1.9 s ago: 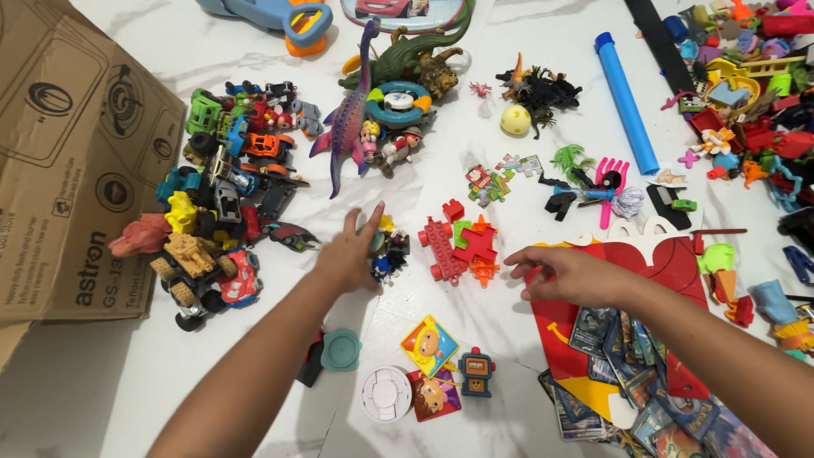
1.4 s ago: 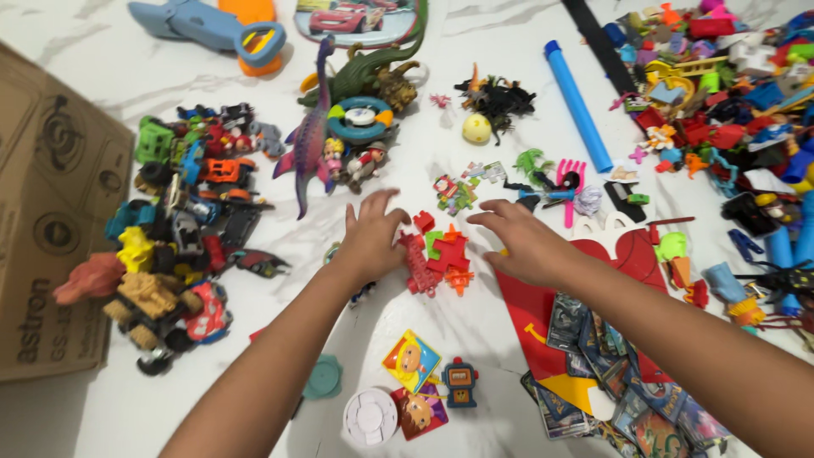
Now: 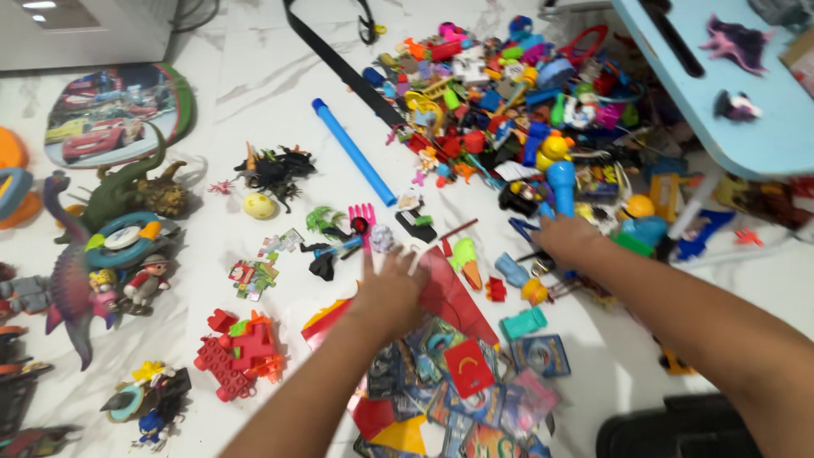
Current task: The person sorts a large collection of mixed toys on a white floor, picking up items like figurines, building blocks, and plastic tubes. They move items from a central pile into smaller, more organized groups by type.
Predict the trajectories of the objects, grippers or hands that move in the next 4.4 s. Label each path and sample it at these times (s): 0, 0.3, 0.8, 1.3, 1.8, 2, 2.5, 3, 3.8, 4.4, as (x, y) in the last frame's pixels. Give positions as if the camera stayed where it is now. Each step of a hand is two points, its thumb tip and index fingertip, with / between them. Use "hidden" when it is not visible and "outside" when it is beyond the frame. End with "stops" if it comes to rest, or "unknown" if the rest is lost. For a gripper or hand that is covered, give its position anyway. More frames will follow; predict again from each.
black toy spider: hidden (514, 219) (335, 170) (260, 174) (250, 206) stops
lime green plastic toy: (463, 253) (463, 253) (463, 253) (463, 253) (463, 253) (463, 253) (463, 253) (474, 239) (489, 220) (434, 232)
toy ice cream cone: (472, 275) (472, 275) (472, 275) (472, 275) (481, 266) (484, 263) (427, 289) (457, 314) (400, 325) hidden
red plastic piece with yellow mark: (496, 290) (496, 290) (496, 290) (496, 290) (496, 290) (496, 290) (496, 290) (476, 274) (393, 298) (358, 329)
left hand: (422, 315)/(425, 260) (482, 263)/(467, 248) (328, 181)/(328, 174) (264, 185)/(236, 174) (317, 216)/(285, 193) (411, 238)/(415, 231) (419, 274)/(427, 264) (459, 281)/(463, 282) (405, 297)/(406, 292) (376, 327)/(370, 311)
right hand: (563, 262)/(545, 244) (509, 241)/(517, 222) (422, 194)/(415, 188) (423, 193)/(415, 194) (480, 275)/(483, 256) (472, 262)/(474, 255) (504, 286)/(513, 271) (488, 267)/(472, 263) (483, 237)/(484, 225) (430, 261)/(405, 246)

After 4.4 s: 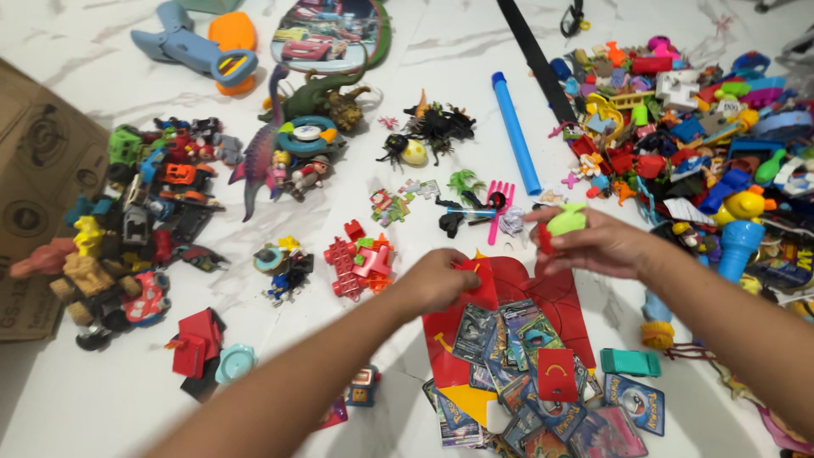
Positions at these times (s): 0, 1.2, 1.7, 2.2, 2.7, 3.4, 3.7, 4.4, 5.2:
lime green plastic toy: (567, 220) (229, 333) (242, 316) (194, 350) (236, 342) (242, 317) (284, 266) (427, 122) (427, 122)
toy ice cream cone: hidden (194, 352) (187, 368) (184, 379) stops
red plastic piece with yellow mark: (473, 275) (199, 340) (196, 342) (206, 345) stops
small unfolded red plastic box: (196, 343) (196, 343) (160, 382) (183, 376) (199, 375) (166, 371) (173, 362) stops
left hand: (483, 282)/(476, 268) (175, 319)/(191, 324) (178, 366)/(175, 336) (137, 380)/(139, 374) (155, 345)/(161, 341) (217, 403)/(217, 320) (222, 358)/(213, 291) (382, 182)/(380, 162) (525, 204)/(517, 193)
right hand: (556, 244)/(532, 223) (207, 341)/(210, 342) (229, 328)/(228, 324) (192, 357)/(188, 345) (229, 321)/(228, 326) (242, 295)/(227, 306) (289, 273)/(292, 255) (453, 140)/(464, 121) (586, 167)/(578, 156)

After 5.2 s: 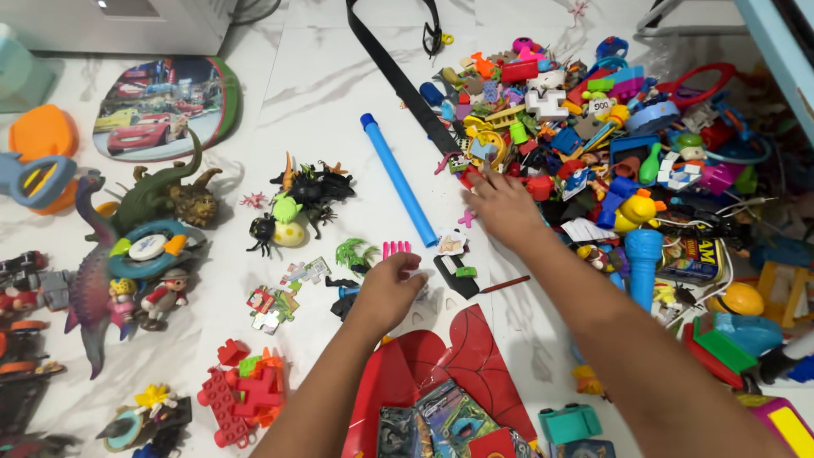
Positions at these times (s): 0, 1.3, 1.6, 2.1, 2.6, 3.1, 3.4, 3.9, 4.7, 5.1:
orange and white fox figurine: hidden (91, 438) (92, 449) outside stops
small remote control: (455, 276) (455, 276) (455, 276) (455, 276) (455, 276) (455, 276) (455, 276) (455, 276) (455, 276) (474, 264)
small red block: hidden hidden hidden (509, 198) (507, 208) (402, 331) (264, 344) (239, 351) hidden hidden
left hand: (423, 278)/(416, 262) (111, 426)/(108, 418) (150, 391)/(141, 383) (345, 295)/(320, 270) (406, 289)/(404, 279) (402, 307)/(408, 301) (265, 348)/(267, 330) (265, 368)/(244, 347) (383, 329)/(358, 297) (378, 356)/(375, 337)
right hand: (484, 209)/(474, 198) (392, 315)/(378, 281) (441, 264)/(425, 240) (519, 209)/(505, 190) (494, 222)/(500, 193) (462, 251)/(458, 241) (488, 258)/(478, 241) (490, 261)/(488, 245) (463, 229)/(462, 220) (477, 274)/(501, 266)

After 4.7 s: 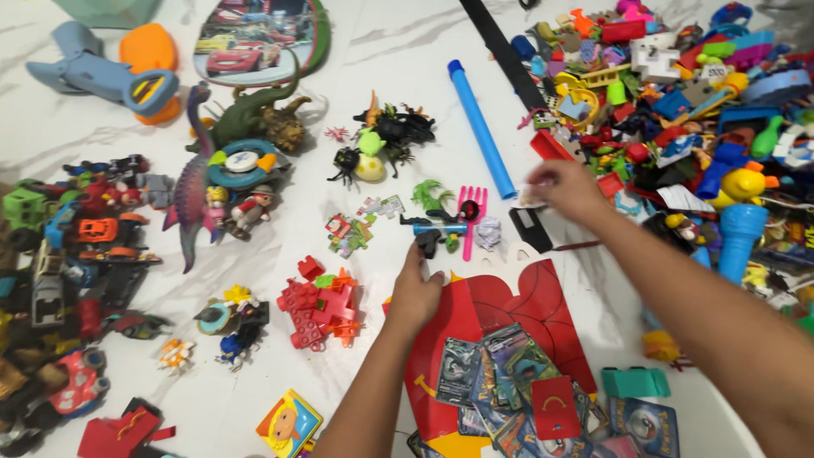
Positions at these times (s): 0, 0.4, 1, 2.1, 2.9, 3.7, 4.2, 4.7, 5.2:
blue doll with orange hair: (660, 338) (660, 338) (660, 338) (660, 338) (660, 338) (660, 338) (630, 280) (463, 251) (268, 245)
small remote control: (530, 229) (538, 228) (528, 208) (454, 245) (454, 242) (446, 249) stops
thin red-brown stick: (576, 246) (576, 246) (576, 246) (535, 225) hidden hidden hidden hidden hidden
flattened red Happy Meal box: (486, 324) (480, 323) (481, 354) (460, 363) stops
left hand: (439, 277)/(417, 245) (432, 301)/(430, 283) (425, 325)/(444, 312) (461, 275)/(459, 267) (441, 256)/(434, 239) (599, 355)/(590, 325) (590, 343)/(580, 299) (480, 255)/(464, 219) (286, 247)/(294, 220)
right hand: (529, 193)/(529, 185) (534, 241)/(559, 237) (527, 218)/(516, 207) (539, 238)/(547, 229) (539, 186)/(535, 177) (630, 256)/(627, 222) (617, 301)/(605, 278) (494, 256)/(476, 239) (285, 256)/(290, 238)

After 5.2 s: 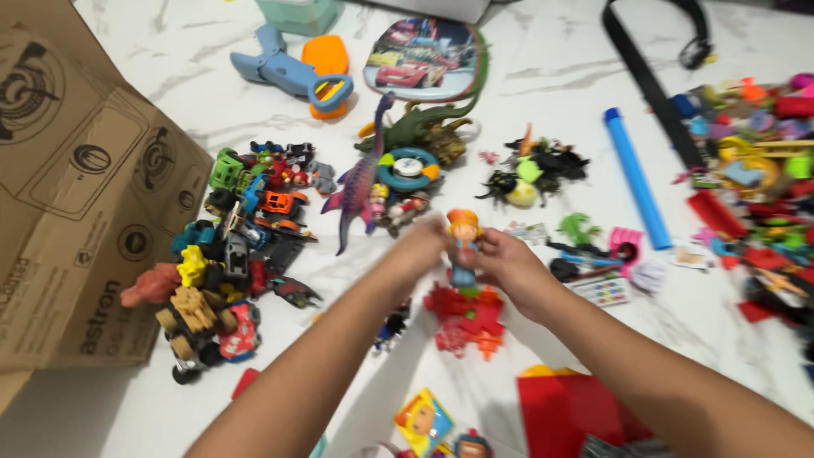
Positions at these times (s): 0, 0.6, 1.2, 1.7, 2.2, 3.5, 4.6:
blue doll with orange hair: (463, 244) (399, 192) (407, 204) (409, 196) (415, 206) (427, 214) (427, 214)
pink princess figurine: (378, 202) (381, 196) (355, 197) (373, 211) (378, 219) (390, 232) (390, 232)
man figurine with grey hat: (407, 210) (399, 217) (391, 223) (387, 214) (399, 223) (410, 230) (410, 230)
purple plesiosaur toy: (360, 184) (360, 184) (360, 184) (353, 173) (361, 165) stops
left hand: (456, 248)/(456, 225) (388, 208)/(371, 185) (357, 212)/(346, 201) (376, 221)/(365, 220) (393, 237)/(370, 226) (464, 235)/(465, 228) (740, 331)/(729, 316)
right hand: (462, 258)/(459, 241) (407, 188)/(411, 184) (397, 206)/(404, 193) (396, 199)/(403, 184) (417, 226)/(427, 187) (495, 248)/(473, 236) (789, 326)/(792, 313)

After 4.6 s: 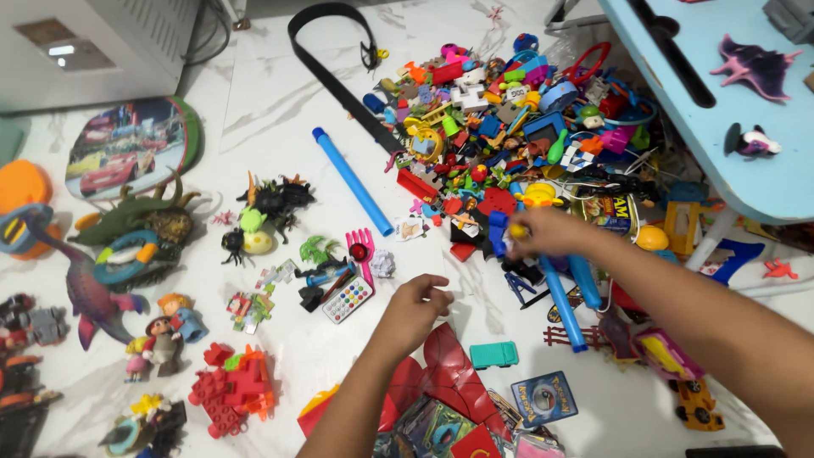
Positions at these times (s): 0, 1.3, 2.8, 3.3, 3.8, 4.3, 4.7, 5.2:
white toy car: hidden hidden hidden (516, 278) (347, 304) (4, 416) outside outside
small yellow-haired figurine: (518, 230) (143, 357) (131, 345) (131, 345) hidden hidden hidden hidden
left hand: (449, 296)/(449, 282) (154, 359)/(144, 355) (421, 293)/(422, 281) (434, 303)/(440, 291) (359, 322)/(336, 294) (23, 424)/outside outside outside
right hand: (510, 258)/(512, 244) (316, 335)/(311, 324) (529, 230)/(529, 232) (508, 280)/(508, 256) (368, 330)/(337, 277) (107, 429)/(92, 400) (27, 454)/(30, 432) (41, 421)/(44, 395)

